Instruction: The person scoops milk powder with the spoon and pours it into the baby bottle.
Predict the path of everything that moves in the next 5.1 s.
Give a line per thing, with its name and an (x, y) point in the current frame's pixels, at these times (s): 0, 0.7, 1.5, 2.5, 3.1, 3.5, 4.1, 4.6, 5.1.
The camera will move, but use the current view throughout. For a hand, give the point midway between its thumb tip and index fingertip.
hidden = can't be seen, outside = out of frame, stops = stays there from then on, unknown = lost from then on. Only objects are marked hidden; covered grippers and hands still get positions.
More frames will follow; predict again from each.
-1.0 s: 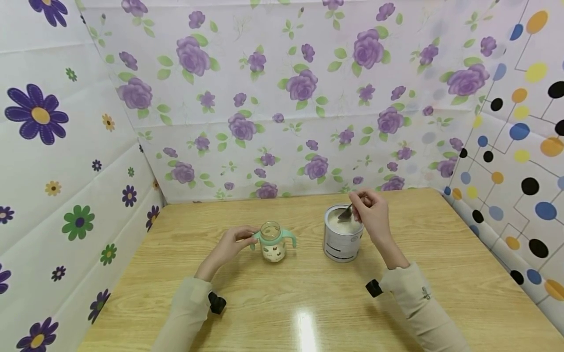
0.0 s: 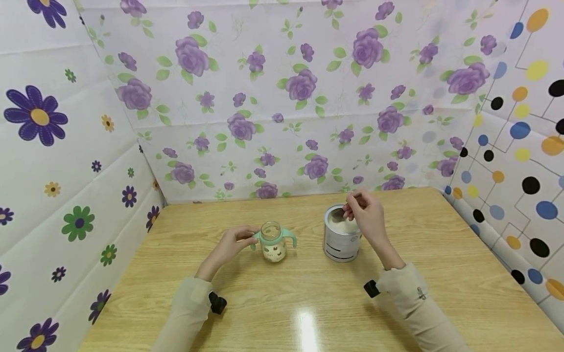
dark brown spoon: (346, 209) (344, 210) (343, 212) (346, 219) (351, 220) (355, 217) (355, 212) (354, 210) (353, 208)
right hand: (341, 197) (343, 201) (345, 204) (349, 206) (359, 203) (366, 203) (369, 201) stops

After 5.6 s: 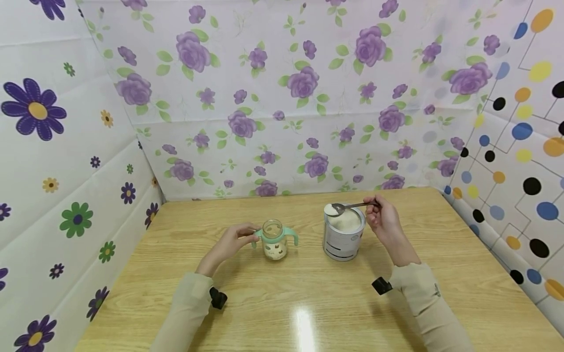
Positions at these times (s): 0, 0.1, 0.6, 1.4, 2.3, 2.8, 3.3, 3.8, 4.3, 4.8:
dark brown spoon: (351, 206) (350, 206) (346, 205) (342, 203) (338, 203) (335, 204) (333, 204) (330, 204) (327, 205) (325, 205)
right hand: (366, 197) (365, 196) (361, 195) (359, 193) (354, 193) (351, 194) (349, 193) (346, 193) (343, 193) (340, 194)

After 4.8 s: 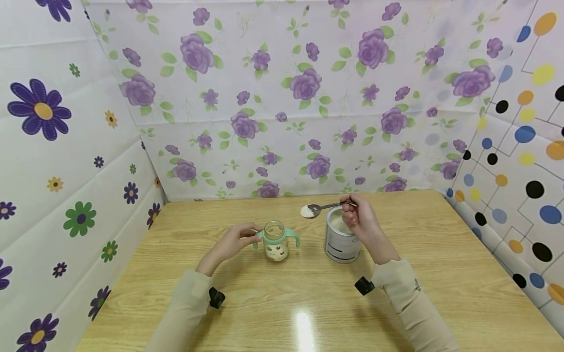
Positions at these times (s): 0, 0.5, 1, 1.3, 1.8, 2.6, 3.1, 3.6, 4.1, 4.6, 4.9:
dark brown spoon: (327, 206) (324, 208) (320, 210) (319, 210) (316, 210) (314, 210) (310, 211) (306, 213) (304, 212) (300, 214) (299, 214)
right hand: (342, 196) (340, 197) (336, 197) (334, 198) (331, 198) (328, 197) (324, 198) (320, 199) (317, 199) (314, 200) (313, 200)

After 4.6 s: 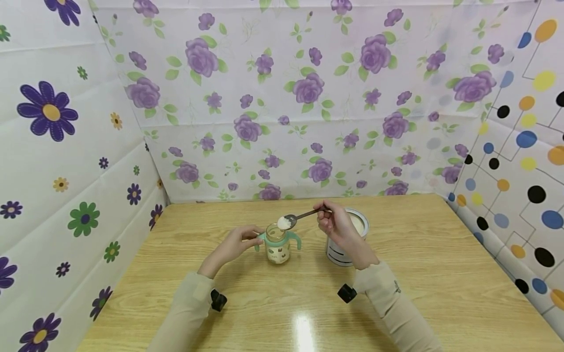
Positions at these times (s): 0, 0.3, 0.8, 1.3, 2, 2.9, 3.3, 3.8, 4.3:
dark brown spoon: (302, 216) (301, 216) (298, 217) (295, 217) (290, 222) (289, 224) (286, 226) (283, 232) (283, 231)
right hand: (316, 202) (315, 203) (311, 203) (306, 204) (296, 210) (290, 213) (285, 218) (281, 237) (285, 229)

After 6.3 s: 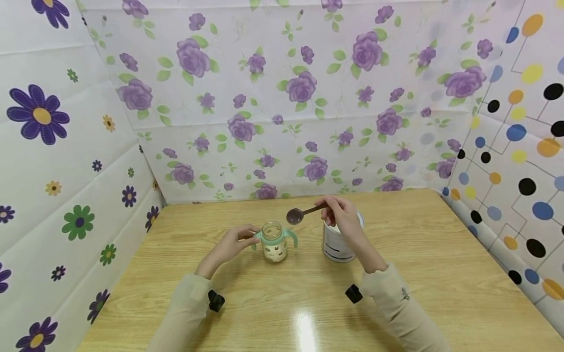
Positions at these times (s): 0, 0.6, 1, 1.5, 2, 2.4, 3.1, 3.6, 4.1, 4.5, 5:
dark brown spoon: (308, 211) (313, 213) (316, 213) (319, 213) (323, 215) (324, 217) (327, 218) (328, 217) (333, 215) stops
right hand: (317, 200) (322, 200) (326, 199) (331, 199) (333, 200) (334, 200) (338, 200) (340, 200) (345, 198) (348, 198) (350, 197)

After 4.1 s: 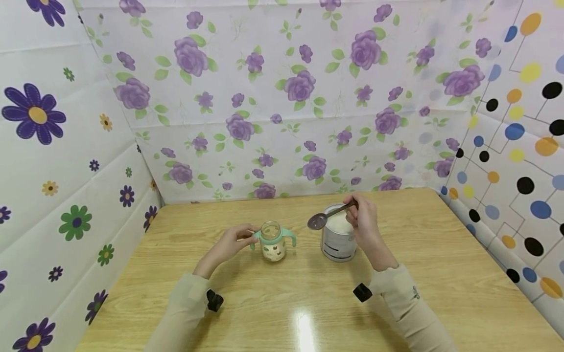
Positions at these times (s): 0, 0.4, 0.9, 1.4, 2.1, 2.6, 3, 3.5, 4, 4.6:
dark brown spoon: (331, 214) (333, 213) (335, 212) (337, 211) (340, 209) (341, 209) (341, 209) (344, 209) (346, 209) (350, 210)
right hand: (344, 198) (346, 197) (348, 196) (350, 196) (354, 194) (356, 194) (355, 195) (358, 195) stops

